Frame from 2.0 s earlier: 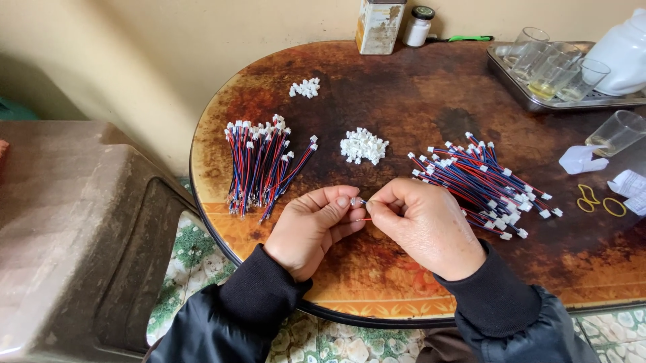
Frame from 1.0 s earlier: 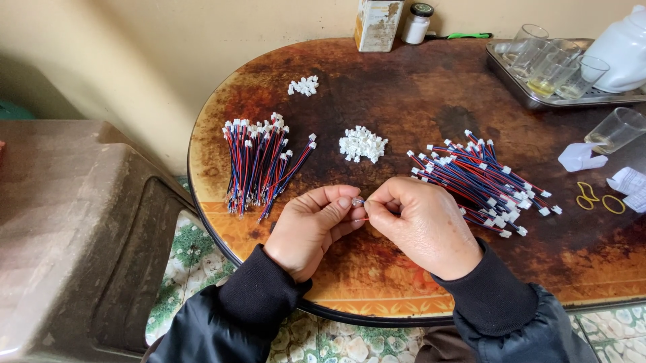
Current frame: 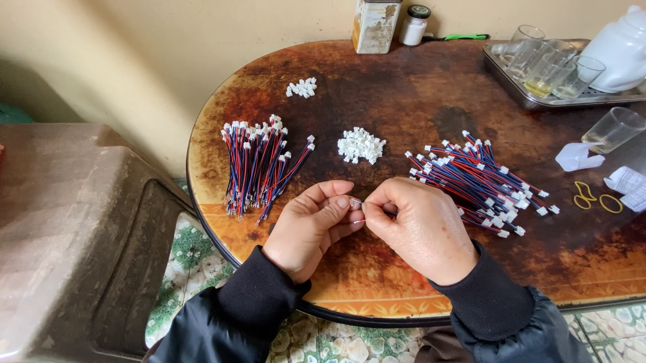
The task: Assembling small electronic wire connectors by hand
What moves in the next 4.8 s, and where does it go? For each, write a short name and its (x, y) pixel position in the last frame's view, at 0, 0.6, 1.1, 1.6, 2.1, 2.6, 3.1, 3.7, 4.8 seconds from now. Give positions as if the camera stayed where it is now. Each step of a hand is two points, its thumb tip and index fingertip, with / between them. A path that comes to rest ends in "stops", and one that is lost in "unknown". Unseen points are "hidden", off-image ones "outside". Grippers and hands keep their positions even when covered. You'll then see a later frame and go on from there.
left hand: (346, 199)/(349, 189) (349, 201)/(350, 190) (346, 199)/(348, 189) (353, 204)/(353, 191) (351, 209)/(350, 193) (352, 209)/(356, 205) (349, 205)/(355, 201) (345, 203)/(352, 200) (338, 198)/(345, 197)

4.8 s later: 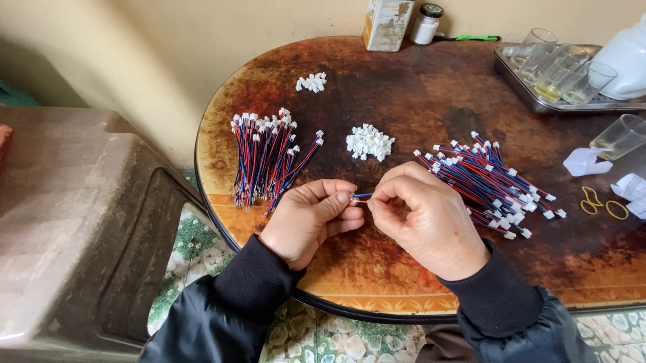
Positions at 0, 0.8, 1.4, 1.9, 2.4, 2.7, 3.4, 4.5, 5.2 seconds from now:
red and blue wire lead: (365, 199) (364, 198) (363, 200) (361, 198) (455, 167) hidden hidden hidden hidden
red and blue wire lead with white plug: hidden hidden hidden hidden hidden (305, 153) (328, 162) (360, 199) (383, 191)
left hand: (346, 192)/(353, 192) (346, 193)/(354, 192) (348, 194)/(354, 193) (351, 193)/(358, 192) (287, 149)/(291, 139) (304, 177)/(298, 169) (308, 184)/(303, 175) (358, 192)/(365, 185) (377, 193)/(376, 195)
right hand: (371, 196)/(377, 204) (368, 198)/(375, 203) (370, 195)/(374, 204) (363, 194)/(367, 203) (457, 162)/(462, 158) (352, 148)/(344, 140) (352, 157)/(346, 147) (397, 200)/(386, 174) (388, 192)/(384, 193)

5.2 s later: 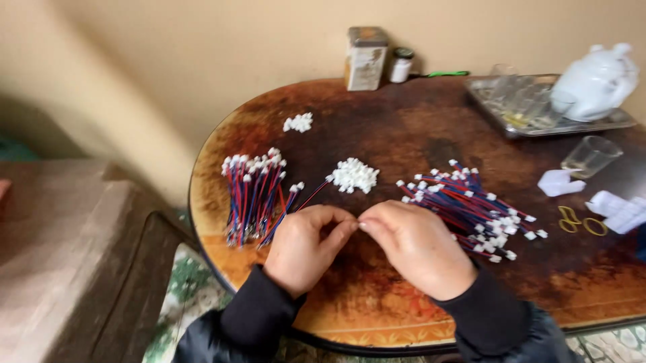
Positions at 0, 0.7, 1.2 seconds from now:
red and blue wire lead with white plug: (359, 223) (343, 224) (343, 229)
left hand: (354, 225)/(354, 226) (334, 221)/(338, 226) (336, 223)/(337, 224)
right hand: (363, 223)/(361, 224) (352, 223)/(348, 227) (351, 228)/(343, 231)

